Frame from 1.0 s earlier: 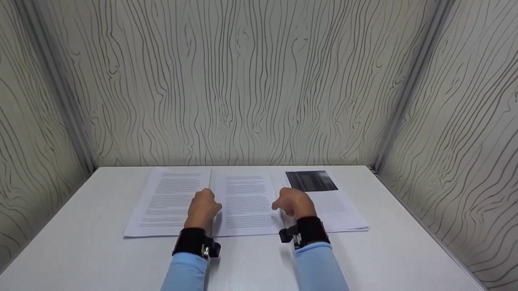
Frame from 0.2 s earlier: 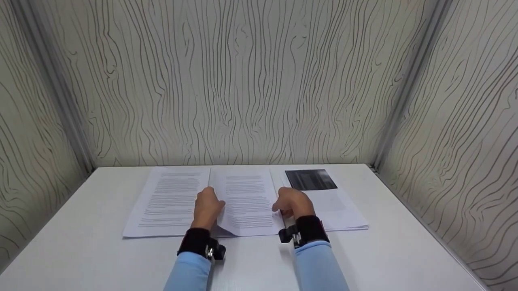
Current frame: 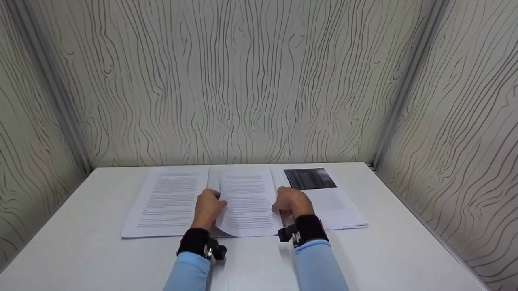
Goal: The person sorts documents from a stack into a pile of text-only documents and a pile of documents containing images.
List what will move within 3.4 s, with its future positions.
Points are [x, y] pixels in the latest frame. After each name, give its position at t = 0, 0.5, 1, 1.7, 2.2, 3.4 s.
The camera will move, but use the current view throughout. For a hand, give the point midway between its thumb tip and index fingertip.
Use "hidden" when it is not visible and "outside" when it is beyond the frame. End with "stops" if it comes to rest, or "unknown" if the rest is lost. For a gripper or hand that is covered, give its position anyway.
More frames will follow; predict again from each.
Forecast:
text-only printed sheet: [247, 202] [252, 200] [250, 198] [241, 179] [223, 167] [171, 198]
left hand: [229, 205] [236, 198] [230, 196] [221, 184] [200, 179] [139, 208]
right hand: [283, 216] [285, 215] [284, 212] [278, 194] [262, 192] [206, 218]

